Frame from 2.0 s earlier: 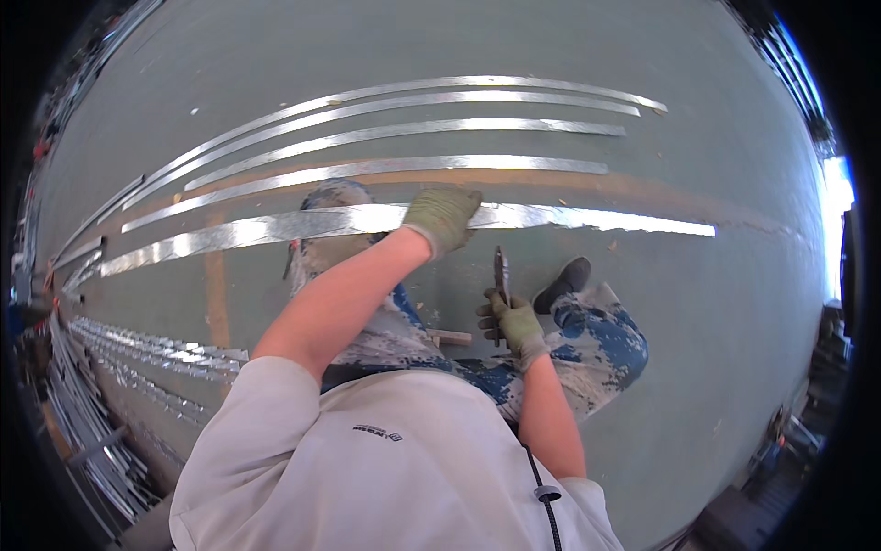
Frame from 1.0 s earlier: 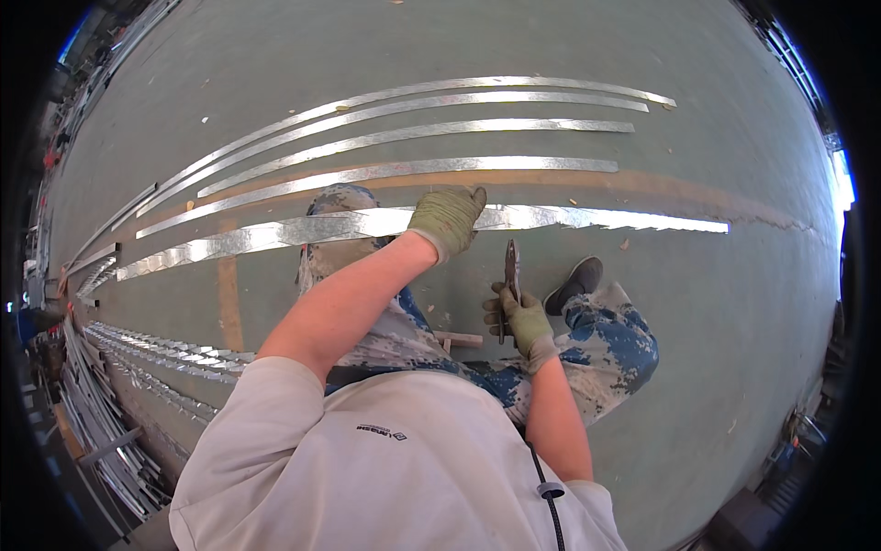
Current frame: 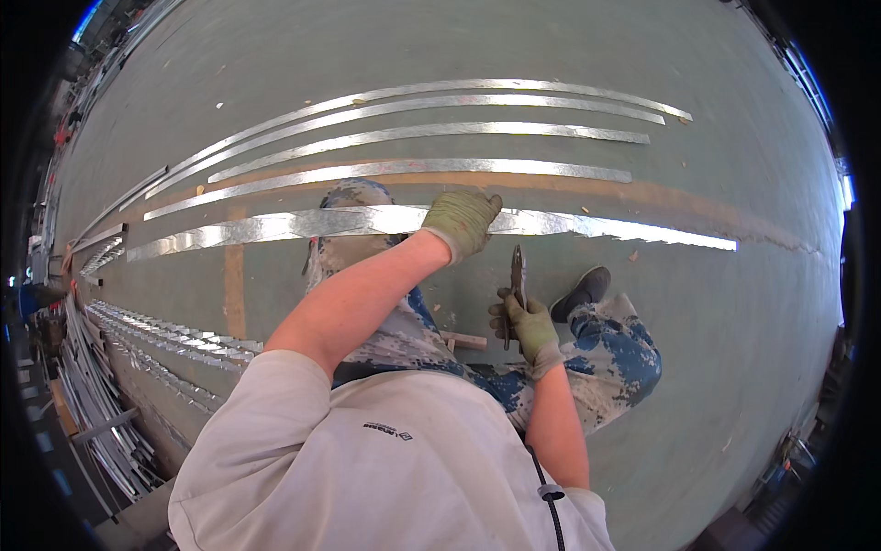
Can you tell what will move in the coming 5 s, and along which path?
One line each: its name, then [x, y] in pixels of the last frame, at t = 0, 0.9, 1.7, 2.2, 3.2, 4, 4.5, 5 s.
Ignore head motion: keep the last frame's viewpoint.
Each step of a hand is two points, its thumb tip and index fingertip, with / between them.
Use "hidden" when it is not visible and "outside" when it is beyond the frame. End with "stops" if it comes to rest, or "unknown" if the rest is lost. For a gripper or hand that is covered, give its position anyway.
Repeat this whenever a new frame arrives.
wide shiny metal strip with notched edge: [388, 219] [386, 214] [387, 219] [391, 219] [385, 216] [385, 217] [391, 220] [411, 219]
metal pliers: [518, 287] [528, 284] [524, 283] [521, 282] [516, 279] [520, 278] [523, 275] [540, 276]
left hand: [483, 236]/[488, 203] [483, 230]/[490, 210] [484, 234]/[488, 206] [484, 236]/[489, 204] [480, 230]/[487, 199] [483, 230]/[491, 198] [487, 235]/[489, 205] [499, 229]/[502, 219]
right hand: [507, 295]/[499, 294] [517, 288]/[509, 286] [514, 290]/[504, 289] [512, 288]/[501, 289] [506, 283]/[498, 281] [504, 283]/[501, 281] [503, 285]/[502, 285] [522, 289]/[522, 291]

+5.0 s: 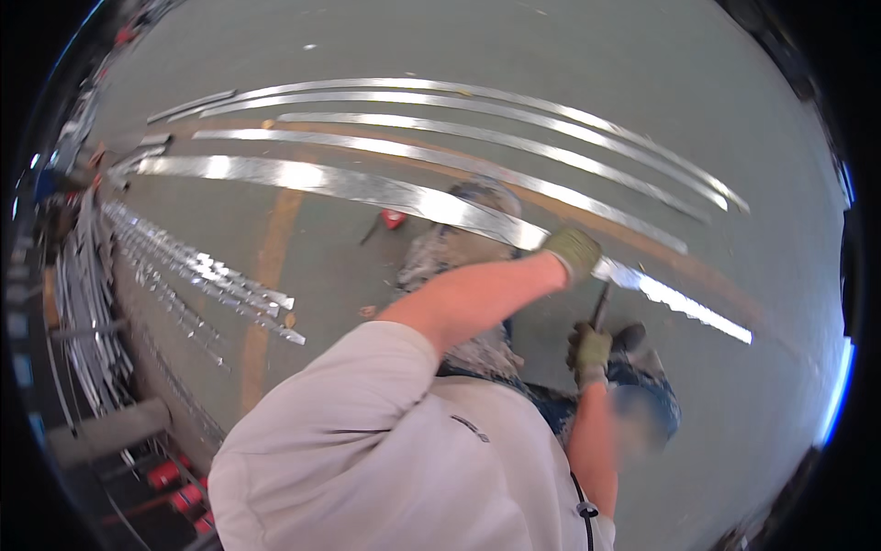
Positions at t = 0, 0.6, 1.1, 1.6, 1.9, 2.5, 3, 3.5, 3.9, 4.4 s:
metal pliers: [597, 317] [605, 319] [603, 320] [599, 313] [598, 314] [593, 316] [569, 324] [569, 315] [571, 313] [579, 312]
left hand: [581, 264]/[584, 256] [588, 269]/[589, 266] [586, 266]/[590, 255] [582, 268]/[584, 249] [585, 271]/[588, 250] [579, 273]/[585, 247] [575, 274]/[583, 245] [581, 278]/[593, 239] [595, 266]/[590, 241] [597, 262]/[585, 248]
right hand: [580, 324]/[577, 325] [589, 322]/[588, 326] [583, 328]/[584, 328] [590, 325]/[595, 326] [587, 323]/[592, 326] [584, 334]/[593, 324] [561, 328]/[554, 324] [562, 322]/[553, 314] stops

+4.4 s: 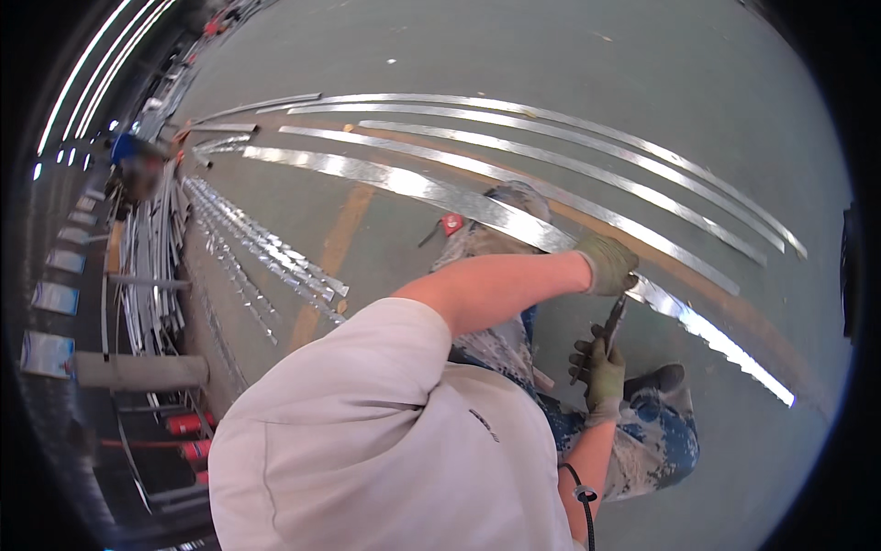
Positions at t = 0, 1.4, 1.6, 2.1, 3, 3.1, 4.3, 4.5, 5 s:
wide shiny metal strip with notched edge: [530, 230] [526, 232] [526, 233] [524, 233] [522, 240] [523, 241] [525, 232] [525, 228] [516, 219]
left hand: [629, 279]/[621, 266] [625, 270]/[617, 264] [622, 270]/[615, 266] [621, 270]/[614, 264] [619, 285]/[610, 268] [619, 285]/[610, 270] [614, 271]/[609, 262] [614, 270]/[611, 257] [560, 254]/[584, 214]
right hand: [596, 337]/[591, 329] [593, 336]/[586, 329] [595, 338]/[590, 331] [596, 336]/[590, 330] [589, 336]/[575, 349] [590, 337]/[575, 349] [602, 328]/[577, 334] [604, 327]/[580, 329] [613, 328]/[591, 326]

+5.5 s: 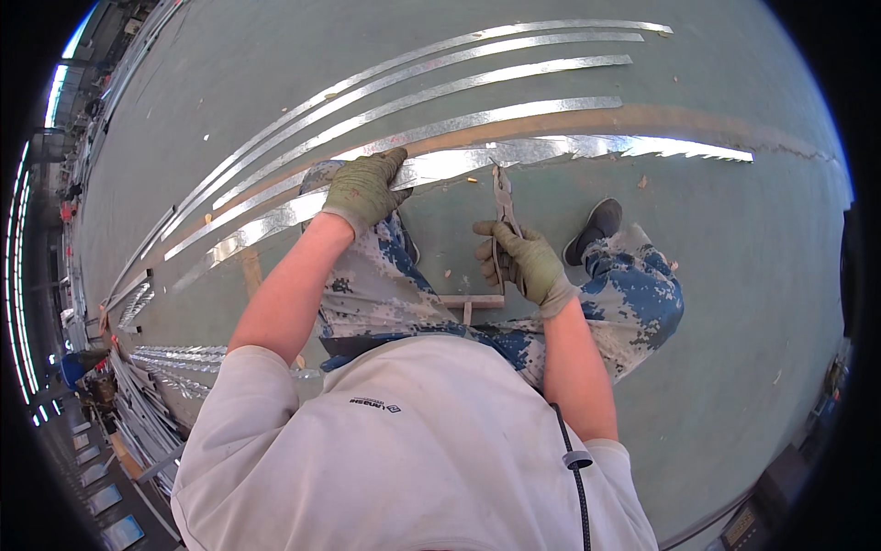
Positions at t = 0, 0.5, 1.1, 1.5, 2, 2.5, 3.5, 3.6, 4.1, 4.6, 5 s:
wide shiny metal strip with notched edge: [344, 191] [347, 192] [359, 189] [364, 190] [367, 191] [365, 193] [369, 190] [374, 184] [398, 169] [357, 186] [352, 189]
metal pliers: [507, 216] [523, 212] [530, 208] [539, 210] [546, 212] [540, 210] [558, 203] [569, 194] [588, 192] [518, 227] [492, 227]
left hand: [406, 192]/[401, 152] [405, 193]/[402, 157] [415, 189]/[412, 158] [424, 187]/[415, 163] [430, 188]/[423, 160] [427, 190]/[424, 164] [439, 188]/[442, 170] [448, 184]/[450, 165] [477, 176]/[469, 155] [440, 194]/[438, 155] [443, 186]/[440, 151]
right hand: [496, 226]/[479, 231] [509, 221]/[512, 221] [519, 219]/[535, 206] [529, 218]/[548, 211] [533, 227]/[550, 209] [513, 234]/[529, 228] [549, 227]/[568, 197] [559, 220]/[577, 191] [582, 216]/[599, 188] [507, 240]/[503, 235] [482, 239]/[479, 234]

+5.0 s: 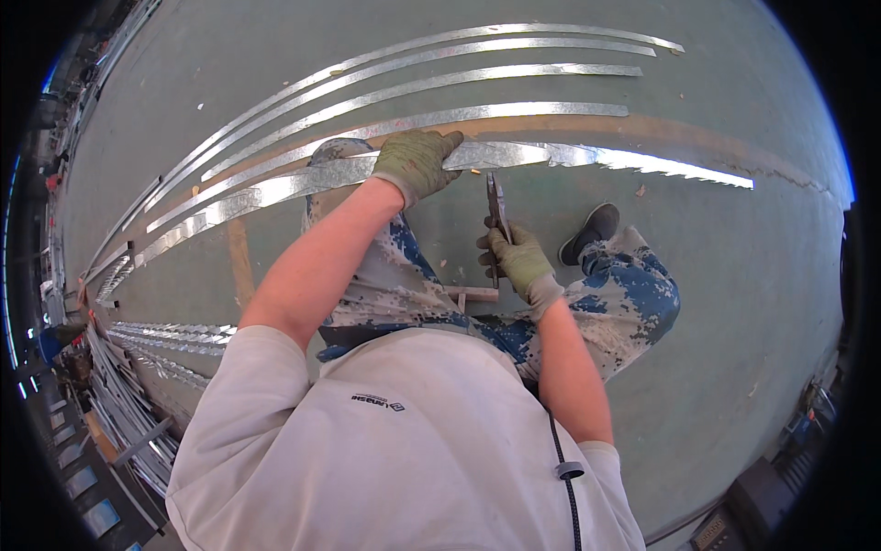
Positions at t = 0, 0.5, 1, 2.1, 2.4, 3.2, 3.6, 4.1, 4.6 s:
wide shiny metal strip with notched edge: [361, 168] [365, 169] [368, 172] [388, 156] [387, 158] [357, 169] [356, 172] [352, 171] [343, 176]
metal pliers: [498, 219] [499, 217] [502, 216] [521, 202] [517, 207] [486, 213] [482, 216] stops
left hand: [456, 174]/[454, 139] [461, 171]/[457, 143] [460, 175]/[459, 145] [474, 169]/[471, 155] [476, 184]/[471, 151] [466, 154]/[463, 144] [465, 157]/[458, 146] [460, 159]/[455, 147] [449, 162]/[447, 157]
right hand: [489, 230]/[484, 225] [487, 229]/[484, 222] [486, 228]/[486, 220] [513, 226]/[528, 219] [510, 226]/[521, 222] [473, 219]/[469, 230] [467, 222]/[469, 229] [468, 223]/[464, 238] [469, 227]/[458, 243]

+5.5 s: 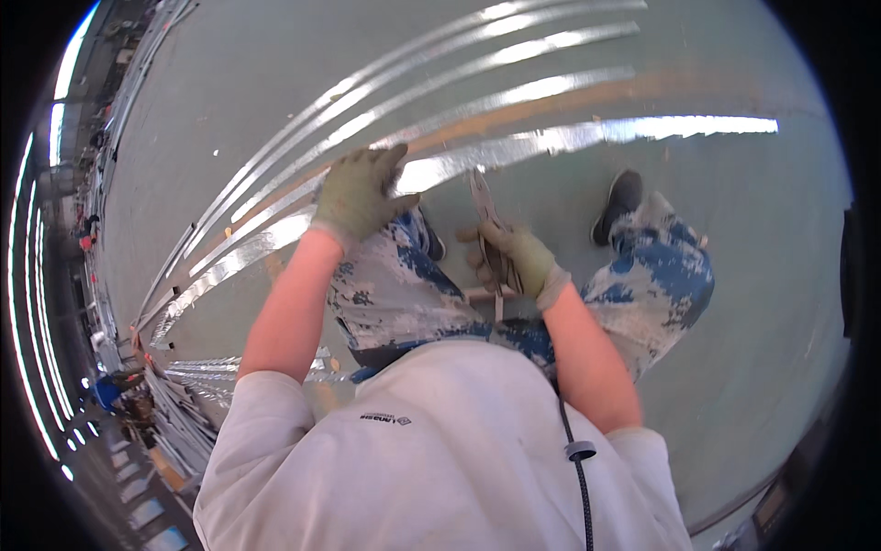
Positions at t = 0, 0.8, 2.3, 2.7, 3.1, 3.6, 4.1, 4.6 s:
wide shiny metal strip with notched edge: [347, 204] [374, 188] [364, 193] [364, 195] [372, 193] [389, 180] [389, 175] [372, 190]
metal pliers: [491, 220] [570, 195] [506, 215] [505, 216] [508, 216] [532, 204] [534, 199] [507, 217]
left hand: [409, 200]/[402, 153] [465, 176]/[456, 145] [450, 186]/[442, 159] [452, 187]/[443, 158] [457, 185]/[449, 159] [474, 180]/[464, 159] [478, 187]/[467, 158] [462, 187]/[457, 153]
right hand: [486, 222]/[463, 238] [572, 195]/[545, 206] [493, 222]/[493, 233] [488, 226]/[489, 229] [488, 235]/[492, 235] [525, 223]/[538, 221] [530, 220]/[542, 217] [495, 225]/[496, 235]

